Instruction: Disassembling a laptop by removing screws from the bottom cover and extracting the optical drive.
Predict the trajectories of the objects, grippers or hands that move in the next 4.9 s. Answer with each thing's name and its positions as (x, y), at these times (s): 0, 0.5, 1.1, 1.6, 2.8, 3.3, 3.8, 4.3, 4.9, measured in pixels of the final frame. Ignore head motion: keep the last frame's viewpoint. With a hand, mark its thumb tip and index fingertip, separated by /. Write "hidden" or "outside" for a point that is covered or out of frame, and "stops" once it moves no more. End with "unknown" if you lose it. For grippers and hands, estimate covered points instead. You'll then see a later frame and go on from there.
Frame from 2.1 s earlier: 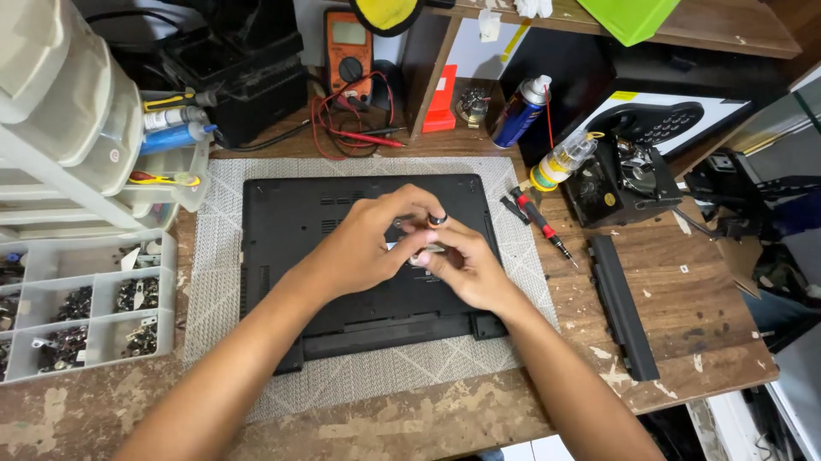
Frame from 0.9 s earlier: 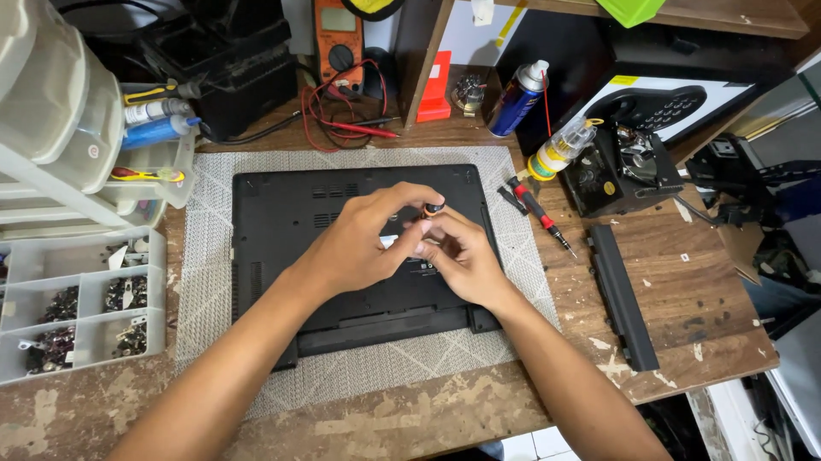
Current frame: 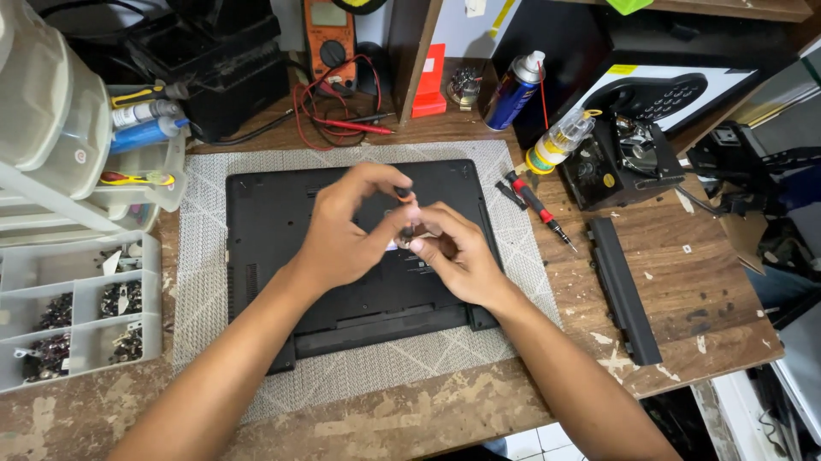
orange and black precision screwdriver: (408, 209) (370, 192) (381, 203) (383, 220) (422, 261) (422, 261) (406, 252) (392, 247) (478, 209)
left hand: (416, 209)/(409, 182) (352, 170)/(323, 152) (374, 183)/(341, 172) (373, 188)/(353, 174) (434, 235)/(431, 214) (436, 230)/(434, 217) (436, 227)/(434, 214) (431, 207)/(435, 204) (486, 233)/(485, 221)
right hand: (416, 240)/(406, 217) (409, 246)/(408, 209) (410, 239)/(412, 230) (497, 216)/(493, 192) (485, 258)/(492, 242) (485, 268)/(495, 251) (486, 269)/(500, 267) (485, 244)/(493, 234) (480, 252)/(490, 242)

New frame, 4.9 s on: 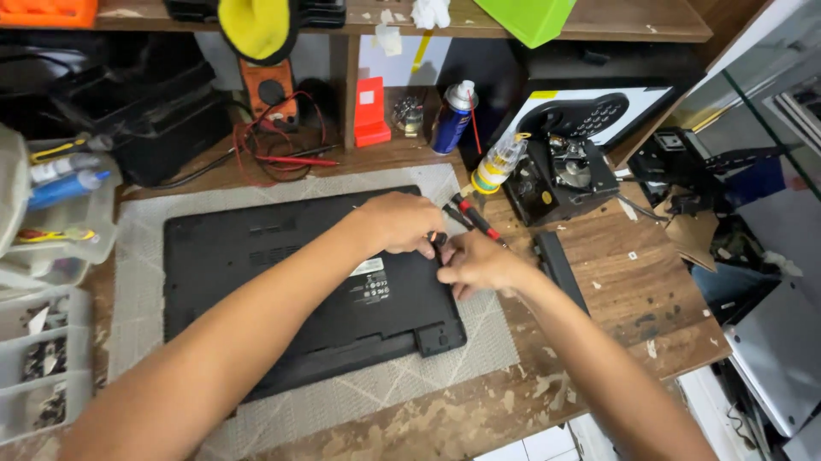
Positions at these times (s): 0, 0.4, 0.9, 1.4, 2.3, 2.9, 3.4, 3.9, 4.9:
orange and black precision screwdriver: (423, 233) (424, 236) (412, 209) (411, 212) (442, 215) (418, 225) (426, 217) (471, 219) (463, 243)
silver optical drive: hidden hidden (446, 267) (442, 269) (471, 267) (476, 264) (498, 268) (528, 273) (581, 287)
left hand: (432, 257)/(432, 244) (438, 249)/(426, 248) (443, 246)/(426, 241) (434, 243)/(430, 244) (470, 203)/(471, 206) (438, 223)/(448, 223) (451, 217)/(466, 216) (482, 215)/(492, 213) (486, 253)/(484, 238)
right hand: (428, 276)/(441, 263) (427, 282)/(444, 268) (432, 293)/(451, 286) (435, 297)/(452, 289) (498, 276)/(506, 269) (510, 260)/(506, 254) (548, 269)/(542, 260) (580, 279)/(571, 270) (626, 323)/(620, 313)

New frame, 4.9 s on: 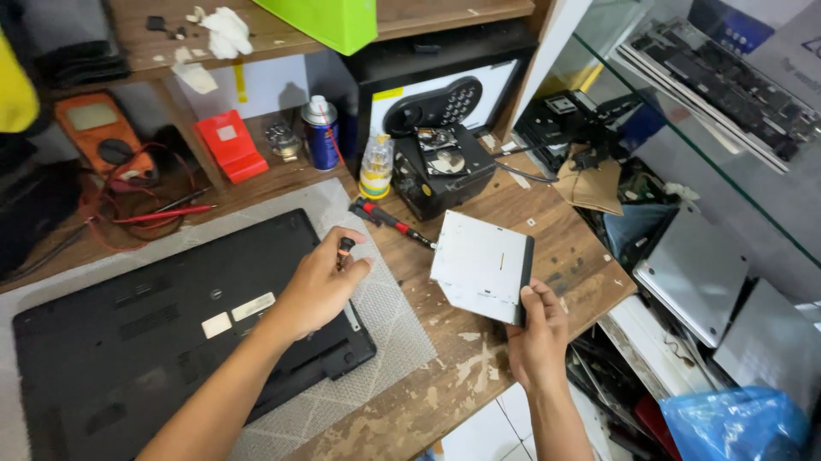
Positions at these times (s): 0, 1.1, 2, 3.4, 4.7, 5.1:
orange and black precision screwdriver: (344, 256) (414, 261) (361, 256) (319, 219) outside outside
silver optical drive: (482, 266) (524, 252) stops
black laptop: (186, 348) (186, 348) (186, 348) (173, 345) (119, 365) (119, 365)
left hand: (366, 261)/(367, 246) (394, 235)/(427, 262) (356, 235)/(372, 250) (164, 441)/(72, 352) outside outside
right hand: (528, 289)/(522, 281) (547, 280)/(555, 285) (368, 290)/(373, 263) (309, 222)/(317, 197) outside outside

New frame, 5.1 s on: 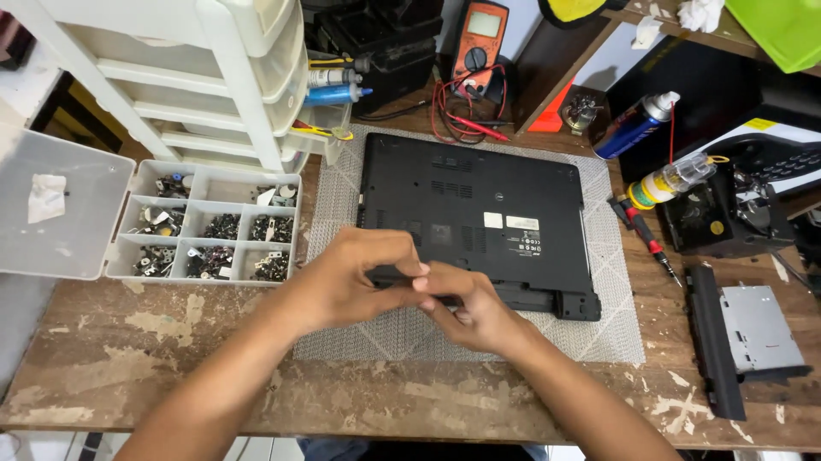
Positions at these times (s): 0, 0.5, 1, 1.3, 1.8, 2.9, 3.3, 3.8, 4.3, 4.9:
orange and black precision screwdriver: (418, 282) (415, 289) (412, 283) (409, 281) (408, 282) (408, 272) (415, 274) (415, 275) (417, 274) (494, 234)
left hand: (427, 294)/(422, 287) (434, 306)/(431, 304) (448, 309)/(428, 274) (434, 287)/(411, 282) (436, 293)/(423, 287) (445, 298)/(426, 262) (440, 287)/(425, 271) (444, 282)/(449, 259) (439, 293)/(432, 268) (435, 287)/(429, 266)
right hand: (427, 301)/(419, 286) (410, 292)/(404, 289) (405, 293)/(408, 299) (405, 317)/(419, 290) (398, 328)/(405, 308) (414, 283)/(406, 283) (402, 294)/(422, 280) (403, 290)/(401, 289) (418, 286)/(425, 292) (497, 239)/(501, 221)

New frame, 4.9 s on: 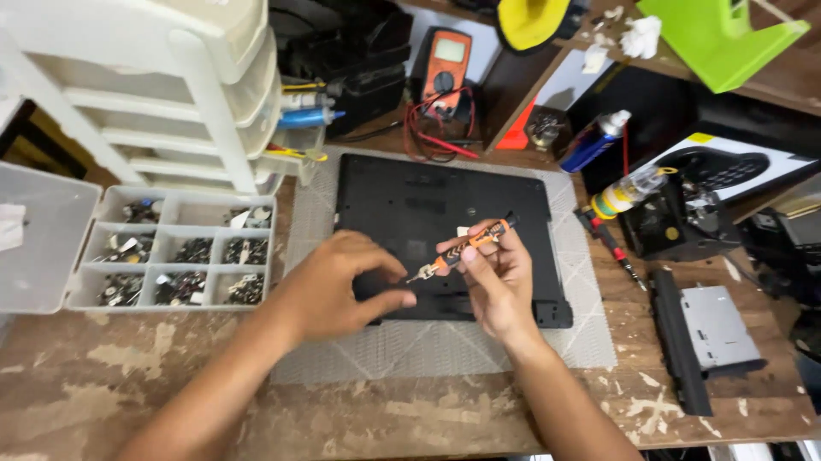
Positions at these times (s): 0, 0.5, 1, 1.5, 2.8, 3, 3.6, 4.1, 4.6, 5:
orange and black precision screwdriver: (464, 247) (439, 254) (389, 279) (367, 278) (369, 278) (357, 284) (366, 275) stops
left hand: (409, 300)/(402, 280) (402, 274)/(399, 266) (382, 284)/(395, 244) (371, 288)/(373, 274) (370, 293)/(372, 291) (389, 295)/(361, 284) (384, 295)/(376, 272) (369, 286)/(376, 278) (372, 299)/(371, 287) (365, 282)/(375, 278)
right hand: (467, 252)/(470, 234) (422, 255)/(440, 242) (360, 298)/(384, 274) (359, 296)/(356, 281) (353, 291)/(356, 294) (347, 311)/(363, 288) (360, 293)/(365, 289) (370, 288)/(360, 281) (351, 295)/(360, 292) (367, 288)/(363, 284)

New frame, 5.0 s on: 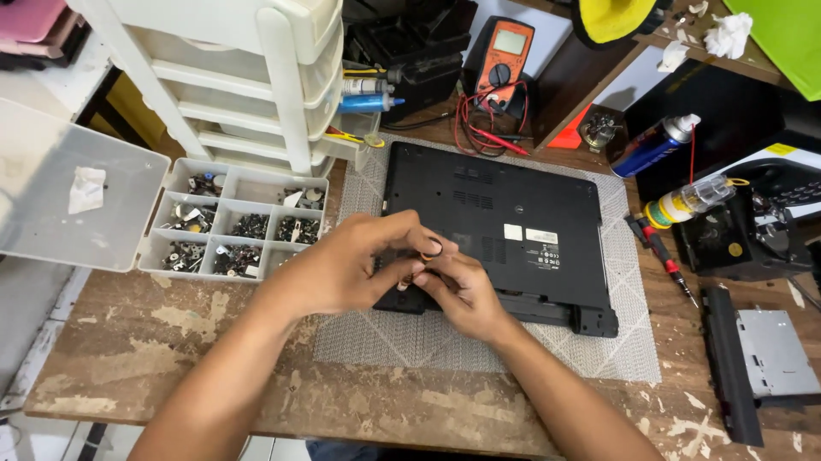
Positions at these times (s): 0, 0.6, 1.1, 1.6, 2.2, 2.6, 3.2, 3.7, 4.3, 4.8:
orange and black precision screwdriver: (422, 260) (421, 245) (403, 229) (404, 227) (399, 230) (402, 233) (407, 239) (406, 241) stops
left hand: (422, 270)/(433, 266) (415, 251)/(430, 231) (406, 218)/(402, 179) (409, 214)/(398, 175) (408, 233)/(414, 206) (407, 245)/(417, 223) (411, 251)/(420, 233) (411, 251)/(418, 234) (412, 270)/(406, 264) (406, 261)/(413, 252)
right hand: (413, 276)/(410, 272) (417, 280)/(420, 252) (402, 285)/(405, 268) (415, 273)/(418, 258) (386, 262)/(397, 244) (380, 262)/(396, 255) (388, 262)/(406, 261) (388, 263)/(409, 264) (402, 272)/(384, 263) (395, 266)/(398, 267)

